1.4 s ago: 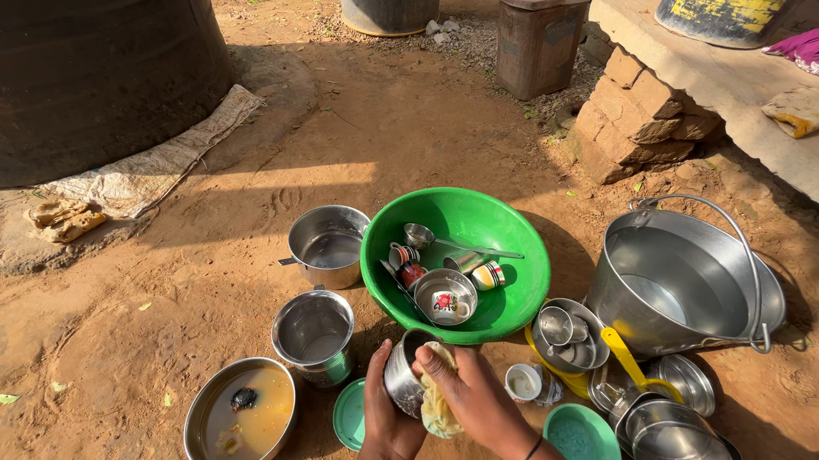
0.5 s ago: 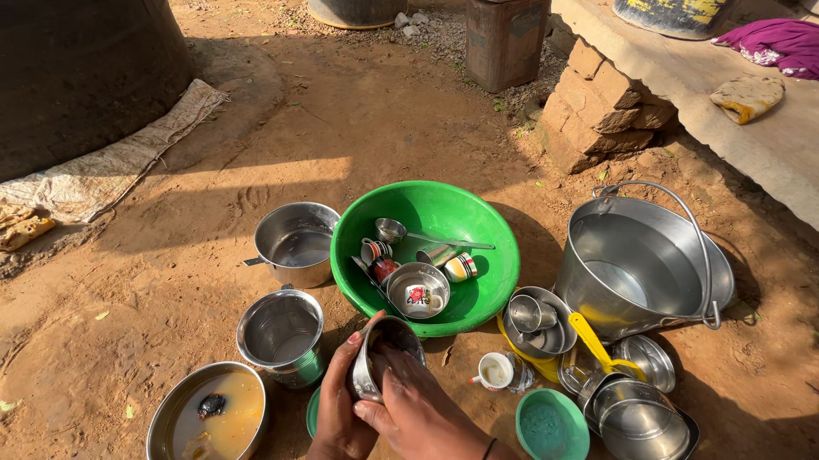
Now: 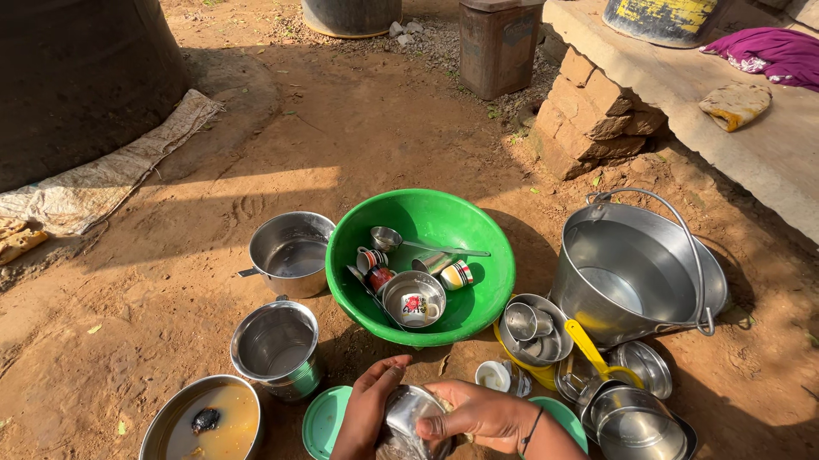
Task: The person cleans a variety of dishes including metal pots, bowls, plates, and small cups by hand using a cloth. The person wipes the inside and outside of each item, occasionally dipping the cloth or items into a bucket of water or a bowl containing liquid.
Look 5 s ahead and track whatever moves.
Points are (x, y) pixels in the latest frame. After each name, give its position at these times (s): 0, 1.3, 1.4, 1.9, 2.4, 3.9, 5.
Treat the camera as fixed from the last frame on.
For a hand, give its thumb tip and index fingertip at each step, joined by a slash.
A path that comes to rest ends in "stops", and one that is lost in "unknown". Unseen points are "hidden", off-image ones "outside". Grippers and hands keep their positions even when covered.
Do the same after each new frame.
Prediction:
small steel pot with flared rim: (415, 419) (552, 327) stops
pale yellow scrubbing cloth: hidden (485, 304) (453, 307) (413, 301) (429, 289) (420, 371) (422, 370)
white teacup with red and yellow print: (416, 305) (416, 305) (416, 305) (416, 305) (418, 301) (403, 404) (407, 404)
left hand: (400, 362)/(407, 354) (393, 342)/(405, 336) (388, 344)/(399, 336) (371, 343)/(383, 337) (385, 351)/(394, 344) (397, 353)/(413, 349) (384, 359)/(412, 352)
right hand: (421, 422)/(404, 418) (471, 313)/(485, 292) (441, 316)/(458, 293) (415, 317)/(426, 309) (416, 295)/(427, 304) (403, 378)/(416, 328) (398, 384)/(406, 335)

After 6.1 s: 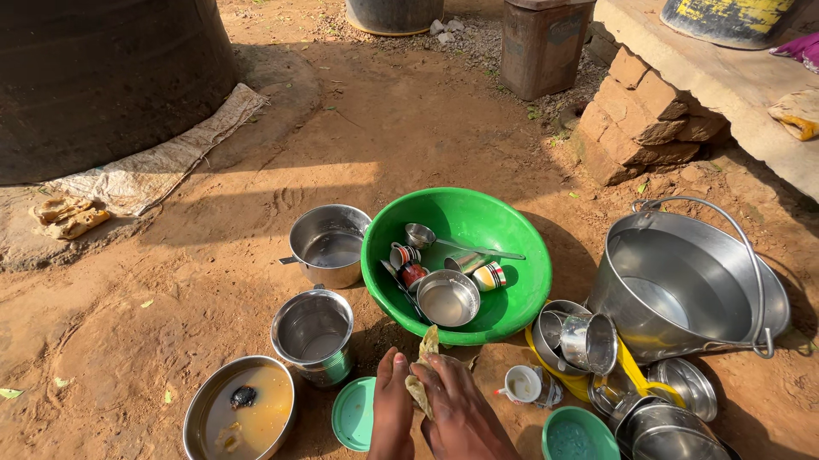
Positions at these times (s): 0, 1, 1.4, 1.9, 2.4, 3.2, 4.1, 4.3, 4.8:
pale yellow scrubbing cloth: (424, 368) (486, 390) (486, 316) (478, 350) (438, 383) (475, 351) (432, 377) (467, 335) (424, 422)
white teacup with red and yellow print: hidden (463, 378) (460, 346) (449, 370) (418, 374) (421, 374) (416, 382) (417, 371) (422, 389)
left hand: (397, 355)/(398, 349) (455, 337)/(420, 302) (485, 352)/(448, 306) (417, 349)/(413, 339) (407, 352)/(410, 344) (391, 349)/(413, 349) (404, 345)/(421, 342) (390, 338)/(417, 339) (420, 352)/(436, 359)
right hand: (427, 413)/(421, 365) (462, 375)/(450, 376) (486, 317)/(460, 322) (466, 345)/(448, 348) (412, 381)/(432, 357) (474, 317)/(450, 334) (419, 376)/(419, 377) (458, 334)/(457, 332) (414, 392)/(417, 381)

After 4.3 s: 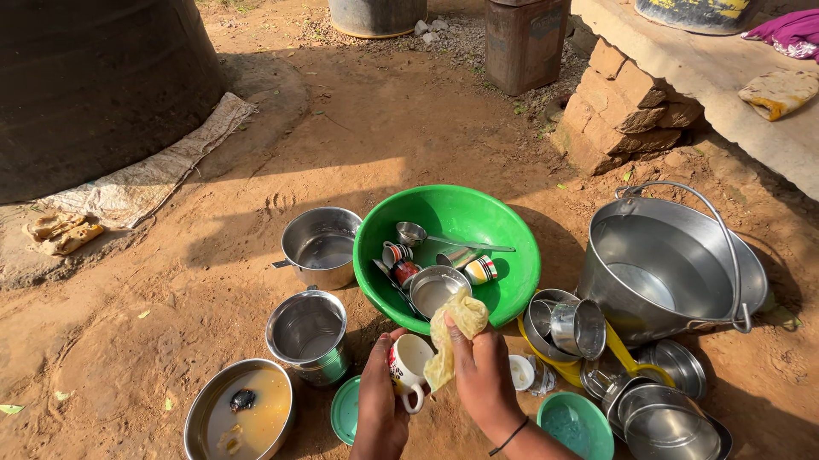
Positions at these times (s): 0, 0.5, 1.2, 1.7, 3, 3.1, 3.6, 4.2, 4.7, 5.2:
pale yellow scrubbing cloth: (456, 326) (418, 414) (434, 372) (409, 416) (440, 352) (432, 383) (421, 399) (426, 376) (409, 437) (421, 378)
white teacup with red and yellow print: (409, 364) (416, 382) (404, 376) (403, 376) (415, 355) (410, 379) (415, 375) (400, 383) (396, 387) (406, 357)
left hand: (381, 334)/(408, 333) (412, 346)/(429, 353) (381, 336)/(408, 320) (382, 331)/(415, 343) (404, 337)/(424, 340) (404, 343)/(424, 346) (405, 341)/(427, 346) (401, 344)/(418, 316) (380, 329)/(409, 316) (371, 333)/(420, 337)
right hand: (447, 325)/(446, 323) (407, 384)/(411, 374) (401, 376)/(400, 369) (398, 390)/(399, 378) (429, 361)/(425, 383) (412, 396)/(414, 382) (392, 418)/(398, 379) (418, 380)/(419, 359) (395, 425)/(393, 382) (395, 406)/(393, 373)

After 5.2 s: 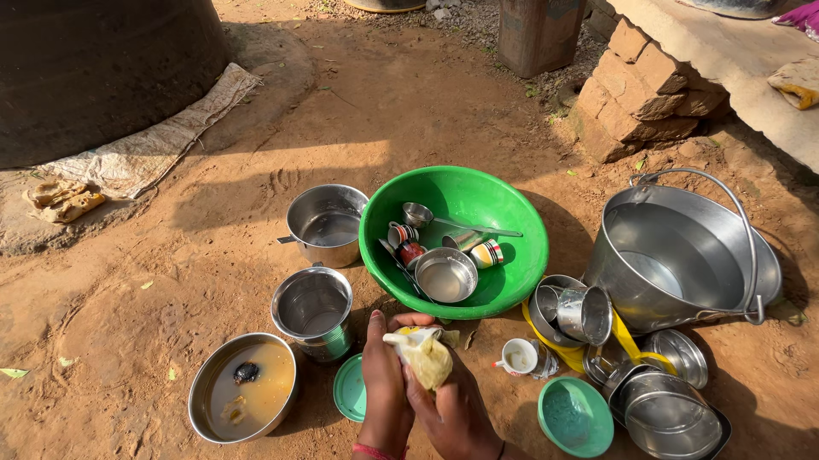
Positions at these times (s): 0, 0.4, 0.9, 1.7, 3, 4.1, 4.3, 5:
pale yellow scrubbing cloth: (426, 359) (453, 328) (393, 366) (405, 326) (438, 373) (454, 357) (472, 360) (487, 303)
white teacup with red and yellow print: (409, 339) (415, 328) (391, 336) hidden (420, 354) (425, 319) (454, 336) (451, 360)
left hand: (376, 313)/(425, 319) (418, 311)/(424, 308) (380, 308)/(399, 299) (377, 310)/(398, 303) (408, 315)/(420, 304) (414, 318)/(417, 295) (442, 331)/(435, 305) (429, 330)/(434, 328)
right hand: (399, 385)/(398, 353) (441, 342)/(428, 352) (387, 385)/(389, 353) (419, 378)/(414, 354) (426, 327)/(424, 304) (437, 334)/(419, 332) (473, 306)/(455, 317) (459, 301)/(472, 300)

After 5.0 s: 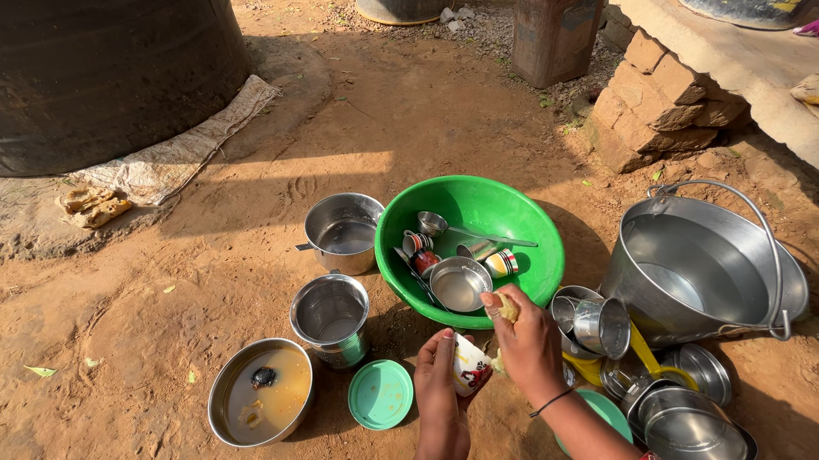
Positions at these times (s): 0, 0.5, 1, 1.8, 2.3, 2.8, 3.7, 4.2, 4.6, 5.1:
pale yellow scrubbing cloth: (505, 309) (434, 362) (424, 388) (430, 429) (433, 413) (424, 391) (408, 396) (412, 388) (430, 373) (424, 355)
white teacup with red and yellow print: (468, 365) (445, 372) (422, 379) (427, 387) (419, 373) (418, 364) (406, 360) (407, 360) (419, 361) (407, 338)
left hand: (446, 335)/(451, 333) (415, 322)/(424, 318) (413, 331)/(431, 338) (430, 341)/(445, 331) (401, 330)/(428, 319) (410, 315)/(436, 322) (390, 313)/(428, 312) (407, 319)/(425, 316) (416, 325)/(429, 313) (378, 314)/(397, 305)
right hand: (477, 307)/(490, 306) (423, 370)/(437, 349) (419, 401)/(421, 387) (434, 418)/(424, 400) (432, 392)/(414, 379) (428, 399)/(416, 389) (420, 397)/(412, 382) (414, 380)/(409, 376) (430, 370)/(425, 356) (421, 369)/(415, 326)

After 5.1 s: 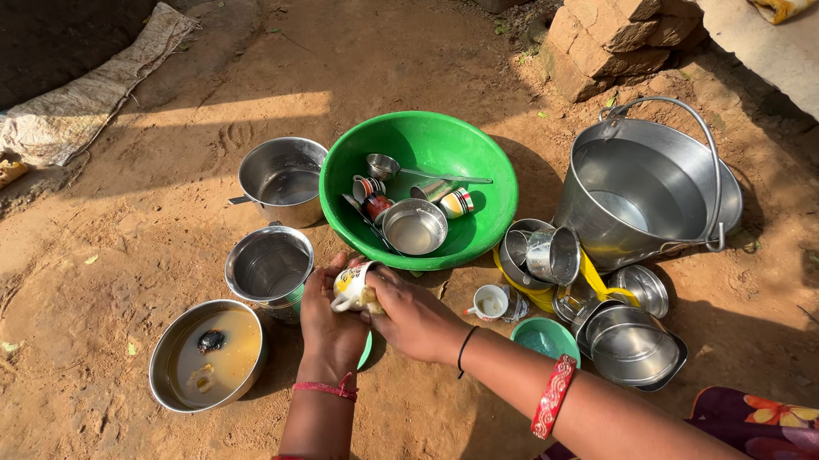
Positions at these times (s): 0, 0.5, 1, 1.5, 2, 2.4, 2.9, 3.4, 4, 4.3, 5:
pale yellow scrubbing cloth: (370, 302) (373, 273) (378, 246) (414, 267) (400, 324) (435, 302) (428, 307) (417, 277) (375, 322) (388, 294) (371, 320)
white teacup with red and yellow print: (354, 286) (367, 257) (364, 262) (392, 262) (398, 286) (415, 268) (411, 274) (387, 270) (378, 291) (385, 279) (374, 284)
left hand: (320, 265)/(341, 253) (329, 237)/(376, 235) (347, 237)/(368, 237) (381, 249)/(356, 217) (369, 245)/(384, 233) (395, 253)/(367, 230) (394, 255)/(407, 252) (375, 248)/(385, 249) (367, 251)/(393, 255) (368, 252)/(387, 243) (339, 252)/(386, 262)
right hand: (367, 316)/(358, 273) (362, 288)/(366, 264) (396, 274)/(371, 231) (393, 292)/(386, 232) (403, 312)/(403, 266) (410, 243)/(388, 243) (414, 246)/(414, 253) (413, 267)/(409, 264) (375, 315)/(381, 287) (376, 305)/(377, 286) (387, 321)/(387, 289)

